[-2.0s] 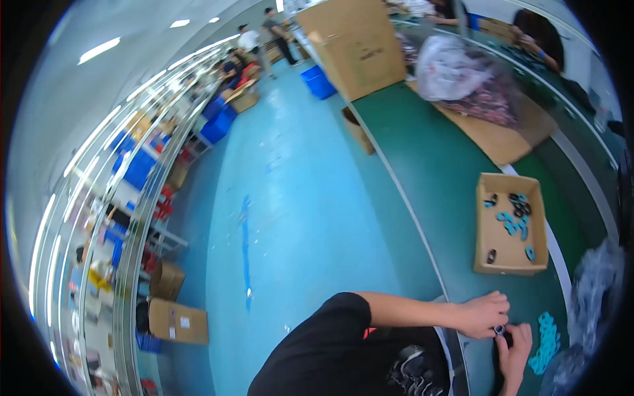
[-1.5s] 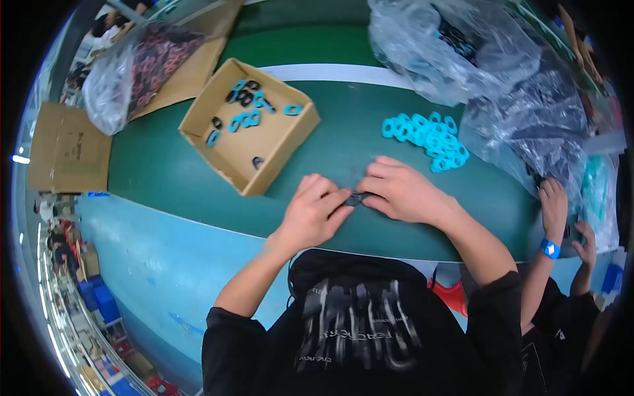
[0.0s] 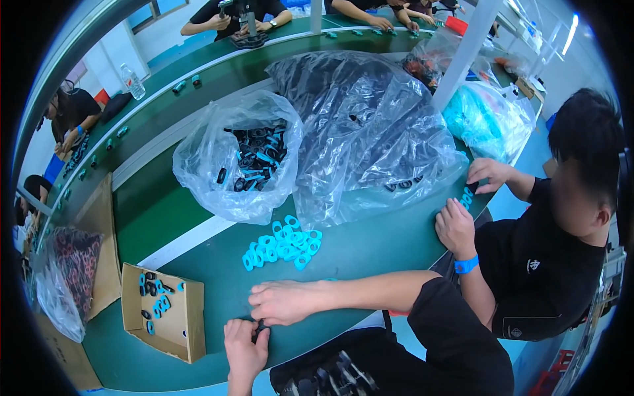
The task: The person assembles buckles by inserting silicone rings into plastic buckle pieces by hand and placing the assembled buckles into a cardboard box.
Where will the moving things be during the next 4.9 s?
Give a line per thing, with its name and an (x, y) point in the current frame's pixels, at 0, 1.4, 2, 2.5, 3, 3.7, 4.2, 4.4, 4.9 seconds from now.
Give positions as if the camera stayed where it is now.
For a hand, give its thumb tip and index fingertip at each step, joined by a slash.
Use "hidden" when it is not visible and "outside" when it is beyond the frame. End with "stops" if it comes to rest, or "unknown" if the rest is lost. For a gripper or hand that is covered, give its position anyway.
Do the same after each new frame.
black buckle with teal ring: (259, 328) (163, 311) (170, 311) stops
black plastic buckle piece: hidden hidden (335, 281) (325, 319) (309, 304) (307, 305) (301, 302) stops
handful of black buckle pieces: hidden hidden hidden hidden (380, 165) (344, 215) (358, 186) (377, 179) (398, 195)
left hand: (266, 333)/(256, 329) (168, 313)/(160, 307) (307, 313)/(307, 295) (317, 324)/(320, 312) (307, 312)/(298, 306) (307, 312)/(304, 305) (363, 302)/(356, 279) (414, 272)/(406, 245) (378, 229)/(365, 210)
right hand: (268, 325)/(266, 319) (317, 296)/(316, 285) (340, 288)/(325, 265) (339, 310)/(310, 276) (376, 146)/(398, 124) (337, 209)/(343, 196) (347, 188)/(355, 173) (367, 169)/(366, 174) (396, 176)/(392, 177)

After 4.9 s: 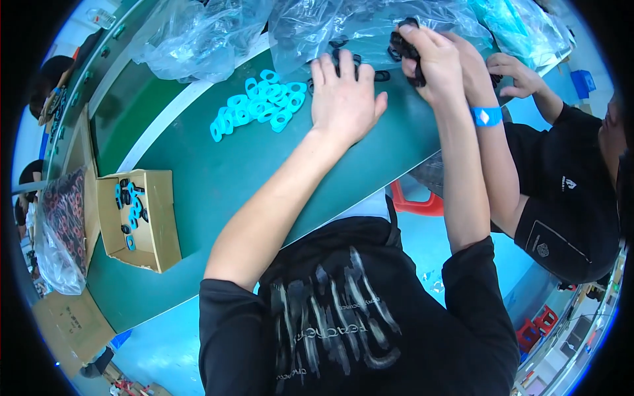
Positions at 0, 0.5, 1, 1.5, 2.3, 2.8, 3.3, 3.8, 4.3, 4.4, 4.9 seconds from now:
handful of black buckle pieces: (407, 49) (396, 88) (260, 124) (203, 185) (213, 161) (196, 178) (194, 182) (192, 172) (189, 179) (185, 184) (182, 215)
left hand: (382, 95)/(366, 71) (381, 100)/(368, 98) (220, 157)/(216, 165) (205, 185)/(189, 170) (261, 184)/(253, 154) (263, 193)/(263, 171) (269, 184)/(271, 167) (239, 183)/(220, 164) (238, 213)/(206, 190) (236, 212)/(198, 189) (134, 259)/(120, 255)
right hand: (404, 28)/(399, 31) (395, 76)/(392, 80) (247, 133)/(251, 117) (211, 180)/(196, 156) (302, 179)/(288, 156) (293, 194)/(282, 166) (295, 187)/(285, 170) (242, 202)/(232, 191) (253, 164)/(234, 137) (242, 182)/(215, 152) (199, 221)/(179, 187)

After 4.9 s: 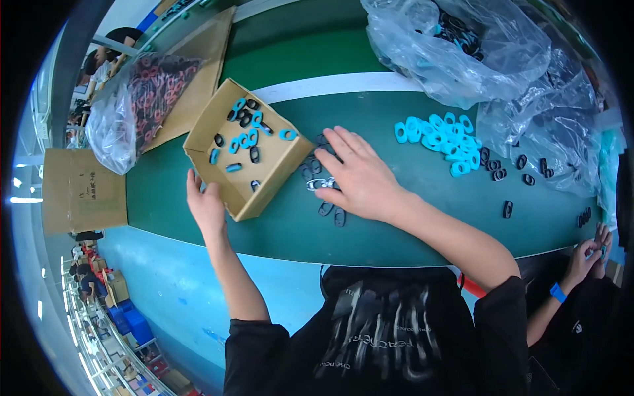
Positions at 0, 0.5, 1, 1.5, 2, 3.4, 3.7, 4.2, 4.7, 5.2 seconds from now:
small open cardboard box: (247, 148) (308, 74) (339, 95) (346, 105) stops
handful of black buckle pieces: (323, 180) (337, 195) stops
small stack of black buckle pieces: hidden hidden hidden (322, 194) (307, 178) (267, 213) (391, 223) (376, 222) (392, 227) (409, 216)
small stack of black buckle pieces: hidden hidden hidden hidden (368, 165) (459, 231) (449, 229) stops
teal silicone ring: hidden hidden (385, 167) (385, 170) hidden (400, 210) (400, 210) (405, 215) (409, 219) hidden
left hand: (212, 180)/(196, 166) (251, 94)/(252, 78) (279, 104)/(272, 93) (331, 194)/(326, 179) (311, 181)/(303, 176) (276, 219)/(270, 205) (379, 231)/(388, 214) (370, 229)/(374, 213) (390, 234)/(392, 218) (402, 225)/(409, 209)
right hand: (321, 191)/(320, 148) (370, 162)/(372, 137) (415, 197)/(409, 170) (393, 183)/(394, 169) (374, 184)/(363, 171) (453, 239)/(456, 217) (448, 238)/(448, 221) (403, 224)/(400, 206) (413, 226)/(409, 205) (449, 238)/(452, 216)

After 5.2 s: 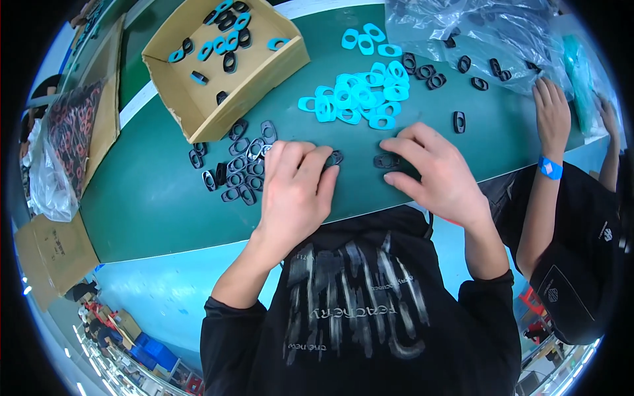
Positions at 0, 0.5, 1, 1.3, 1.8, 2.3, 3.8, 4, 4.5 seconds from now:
small stack of black buckle pieces: (332, 159) (327, 162) (341, 162) (349, 162) (364, 162) (363, 166) (360, 171) (360, 174) (366, 173)
small stack of black buckle pieces: (391, 162) (380, 138) (406, 159) (395, 158) hidden hidden hidden hidden hidden
black plastic buckle piece: (459, 122) (459, 122) (459, 122) (459, 122) (458, 121) (445, 127) (402, 137) (402, 139) (407, 139)
teal silicone ring: (382, 122) (375, 121) (396, 135) (396, 135) (396, 135) (396, 135) hidden hidden hidden
left hand: (328, 171)/(328, 151) (320, 172)/(322, 153) (356, 176)/(366, 154) (364, 188)/(370, 167) (377, 171)/(384, 156) (356, 177)/(363, 158) (355, 182)/(359, 162) (355, 185)/(360, 166) (360, 185)/(366, 166)
right hand: (392, 173)/(387, 146) (382, 148)/(381, 127) (402, 172)/(408, 154) (393, 180)/(414, 165) (455, 126)/(463, 114) (449, 129)/(445, 116) (402, 149)/(403, 128) stops

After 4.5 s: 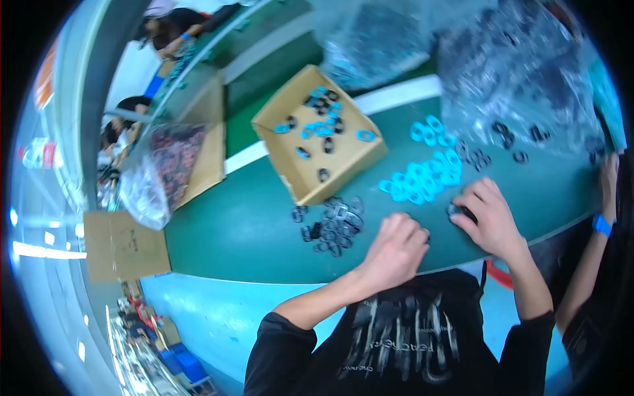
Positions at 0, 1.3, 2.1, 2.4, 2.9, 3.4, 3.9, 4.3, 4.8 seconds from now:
small stack of black buckle pieces: (425, 239) (416, 229) (319, 157) (277, 129) hidden hidden hidden hidden hidden
small stack of black buckle pieces: hidden hidden hidden hidden hidden hidden (350, 222) (376, 215) (455, 211)
teal silicone ring: hidden hidden hidden hidden (399, 177) (405, 235) (403, 237) (401, 239) (399, 241)
left hand: (420, 248)/(425, 233) (410, 241)/(411, 225) (387, 174)/(372, 174) (294, 143)/(285, 129) (400, 199)/(398, 185) (394, 250)/(399, 241) (346, 231)/(343, 220) (364, 230)/(360, 223) (382, 237)/(375, 235)
right hand: (453, 220)/(456, 204) (454, 217)/(459, 200) (396, 150)/(391, 105) (439, 150)/(434, 134) (430, 184)/(425, 164) (442, 238)/(423, 225) (362, 224)/(353, 211) (393, 225)/(382, 211) (455, 223)/(454, 212)

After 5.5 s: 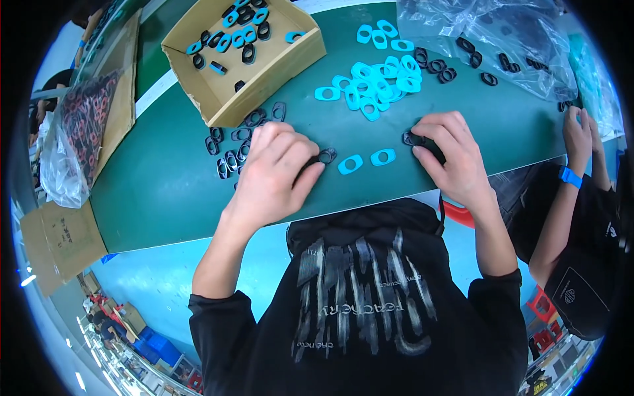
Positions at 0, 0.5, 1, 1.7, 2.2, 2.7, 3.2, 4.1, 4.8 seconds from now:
small stack of black buckle pieces: (416, 141) hidden hidden (414, 144) (411, 143) (408, 142) (413, 148) (406, 150) (371, 155)
black plastic buckle piece: (325, 156) (324, 159) (318, 160) (338, 154) (313, 164) (342, 138) (342, 133) hidden hidden
teal silicone ring: (350, 164) (350, 164) (338, 152) (339, 116) (343, 123) (347, 130) hidden hidden hidden
left hand: (317, 172)/(316, 154) (318, 174)/(320, 151) (315, 176)/(314, 153) (337, 167)/(334, 150) (310, 177)/(310, 159) (335, 151)/(336, 131) (337, 144)/(339, 130) (366, 173)/(373, 140) (362, 168)/(368, 148)
right hand: (420, 150)/(419, 133) (403, 163)/(395, 137) (351, 157)/(347, 144) (426, 159)/(418, 135) (337, 134)/(330, 121) (402, 148)/(393, 123) (425, 156)/(419, 140) (406, 163)/(400, 139) (451, 93)/(450, 73)

